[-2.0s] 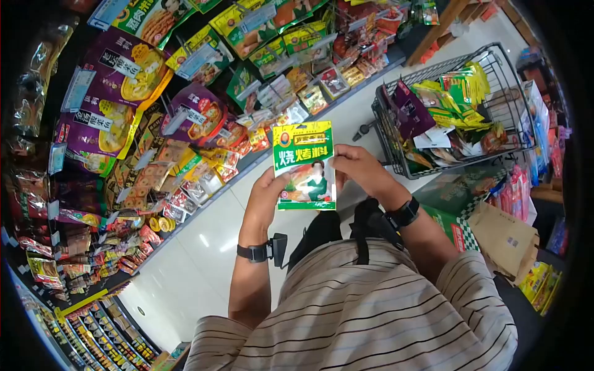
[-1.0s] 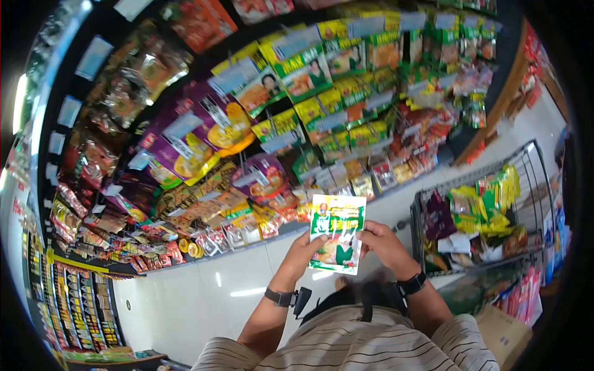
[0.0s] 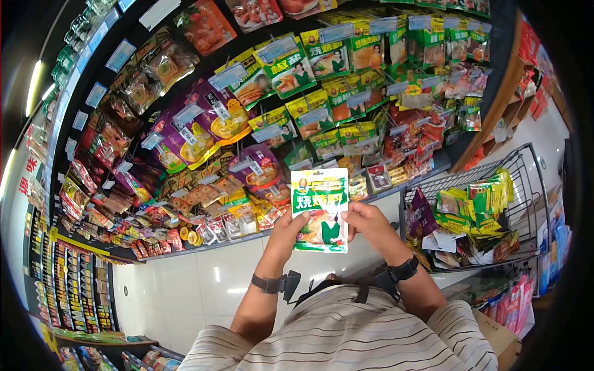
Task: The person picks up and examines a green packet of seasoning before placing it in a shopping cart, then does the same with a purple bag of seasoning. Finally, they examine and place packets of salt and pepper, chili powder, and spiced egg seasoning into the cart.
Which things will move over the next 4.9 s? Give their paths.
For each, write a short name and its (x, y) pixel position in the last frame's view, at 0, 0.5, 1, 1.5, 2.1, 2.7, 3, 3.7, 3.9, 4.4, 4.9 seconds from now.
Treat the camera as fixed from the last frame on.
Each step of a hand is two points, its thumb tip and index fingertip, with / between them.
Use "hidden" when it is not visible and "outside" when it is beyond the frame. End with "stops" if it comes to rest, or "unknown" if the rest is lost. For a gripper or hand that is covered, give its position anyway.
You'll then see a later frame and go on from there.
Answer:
green barbecue seasoning packet: (319, 210) (332, 204) (341, 161) (352, 130) (332, 120) (323, 108) (324, 106) (333, 107) (336, 105) (336, 74) (338, 74)
left hand: (308, 214)/(312, 209) (323, 209)/(326, 202) (340, 167)/(342, 159) (339, 132)/(344, 127) (332, 113)/(351, 124) (326, 101)/(328, 116) (325, 100)/(334, 110) (308, 99)/(317, 101) (306, 95)/(311, 96) (310, 68)/(314, 68) (312, 65)/(317, 70)
right hand: (344, 214)/(340, 219) (360, 215)/(358, 221) (383, 172)/(377, 177) (383, 135)/(379, 139) (328, 122)/(322, 120) (333, 100)/(327, 105) (341, 92)/(336, 97) (357, 41)/(351, 41) (347, 50)/(343, 49) (340, 41)/(347, 38) (343, 45)/(342, 43)

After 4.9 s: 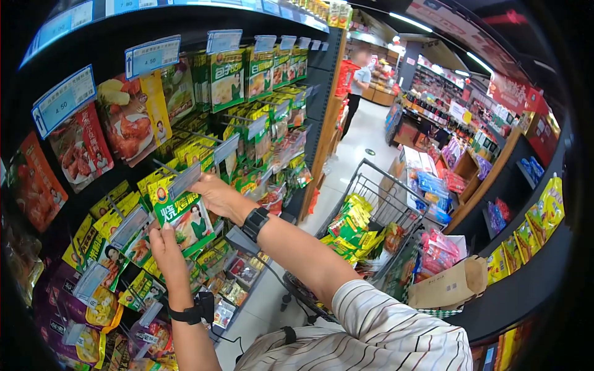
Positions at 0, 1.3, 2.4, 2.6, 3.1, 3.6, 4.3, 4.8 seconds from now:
green barbecue seasoning packet: (182, 213) (191, 209) (158, 190) stops
left hand: (165, 225)/(170, 227) (171, 216)/(179, 211) (180, 277)/(173, 265) (185, 291)/(182, 283) (238, 338)/(229, 335) (309, 354)/(298, 350) (294, 360)/(283, 356) (286, 370)/outside
right hand: (187, 186)/(182, 180) (191, 176)/(187, 170) (167, 205)/(177, 208) (166, 209)/(180, 214) (278, 300)/(272, 303) (365, 323)/(360, 326) (361, 325)/(357, 326) (339, 284)/(346, 281)

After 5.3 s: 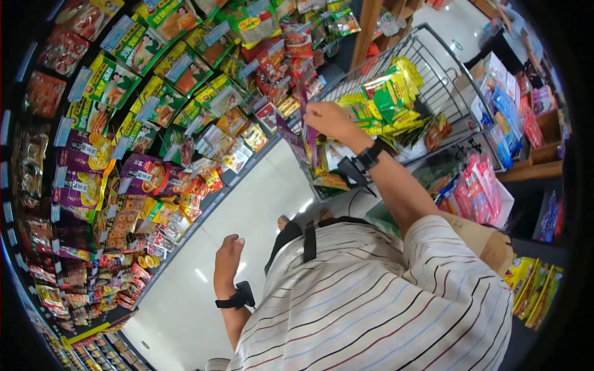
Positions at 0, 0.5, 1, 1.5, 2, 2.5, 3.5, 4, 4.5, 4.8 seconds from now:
purple pickled fish seasoning bag: (307, 125) (274, 110) (234, 132) (231, 141) (230, 140) (230, 143) (279, 138) (239, 149) (236, 133) (227, 135)
left hand: (240, 241)/(235, 237) (263, 147)/(248, 131) (188, 173)/(203, 155) (184, 188)/(199, 168) (182, 193)/(195, 170) (184, 198)/(195, 174) (210, 190)/(226, 166) (174, 182)/(182, 163) (201, 196)/(201, 177) (200, 202)/(194, 186)
right hand: (307, 117)/(315, 119) (256, 73)/(274, 92) (288, 119)/(278, 123) (284, 123)/(275, 135) (288, 122)/(274, 134) (288, 125)/(272, 136) (284, 172)/(252, 206) (287, 152)/(266, 146) (284, 131)/(263, 130) (268, 128)/(249, 128)

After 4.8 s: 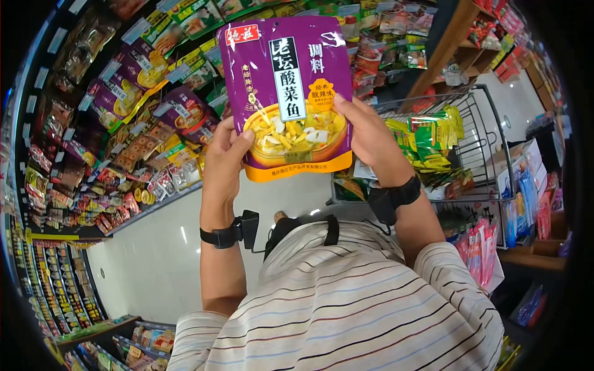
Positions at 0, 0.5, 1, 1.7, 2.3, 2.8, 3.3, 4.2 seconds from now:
purple pickled fish seasoning bag: (289, 97) (235, 111) (149, 144) (133, 162) (124, 135) (138, 104) (137, 91) (135, 89)
left hand: (250, 132)/(247, 120) (189, 144)/(189, 130) (122, 183)/(121, 171) (109, 186)/(111, 176) (102, 144)/(103, 137) (117, 110)/(119, 103) (116, 97)/(120, 91) (114, 94)/(118, 89)
right hand: (339, 96)/(320, 92) (264, 98)/(252, 99) (147, 145)/(151, 141) (131, 167)/(132, 163) (122, 89)/(128, 84) (125, 68)/(129, 59) (123, 65)/(124, 63) (116, 65)/(119, 63)

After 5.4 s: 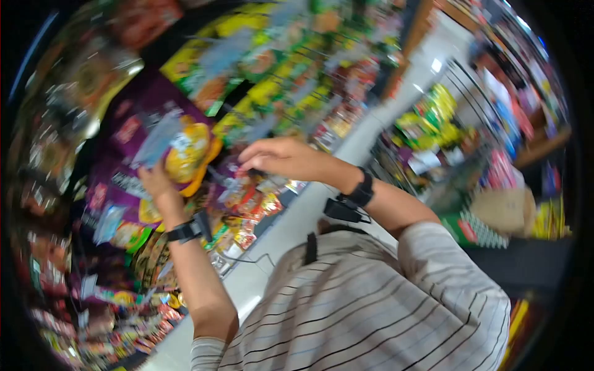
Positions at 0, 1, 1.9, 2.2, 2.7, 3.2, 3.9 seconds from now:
purple seasoning bag: (397, 151) (397, 151) (397, 151) (398, 142) (403, 131) (403, 131) hidden
green barbecue seasoning packet: hidden hidden hidden hidden hidden (408, 131) (433, 124)
left hand: (158, 156)/(151, 159) (321, 172)/(311, 164) (397, 168)/(391, 169) (387, 182)/(381, 184) (364, 168)/(357, 170) (355, 148)/(350, 150) (434, 128)/(428, 125)
right hand: (255, 163)/(245, 163) (401, 187)/(394, 191) (430, 159)/(424, 159) (409, 146)/(404, 145) (393, 141)/(391, 139) (407, 129)/(401, 131) (469, 110)/(458, 103)

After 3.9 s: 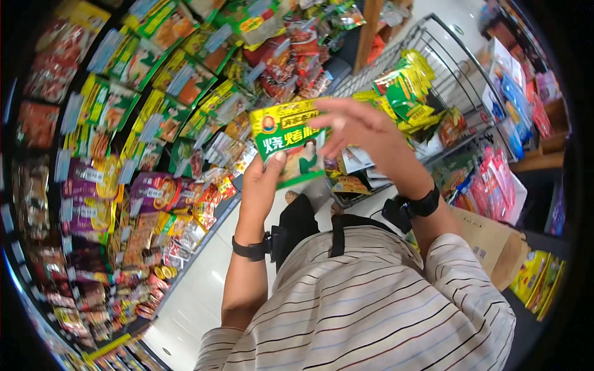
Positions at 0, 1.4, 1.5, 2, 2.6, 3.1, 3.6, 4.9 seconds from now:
green barbecue seasoning packet: (291, 143) (243, 167) (245, 166) (246, 168) (234, 170) (205, 130) (149, 110) (125, 111)
left hand: (282, 153)/(286, 142) (237, 200)/(237, 184) (240, 200)/(240, 184) (246, 205)/(241, 183) (234, 207)/(231, 186) (197, 159)/(206, 148) (160, 111)/(184, 95) (135, 109)/(151, 96)
right hand: (339, 121)/(320, 108) (279, 171)/(266, 165) (281, 170)/(269, 165) (280, 170)/(266, 164) (268, 168)/(258, 167) (231, 142)/(227, 134) (166, 173)/(159, 154) (139, 131)/(138, 131)

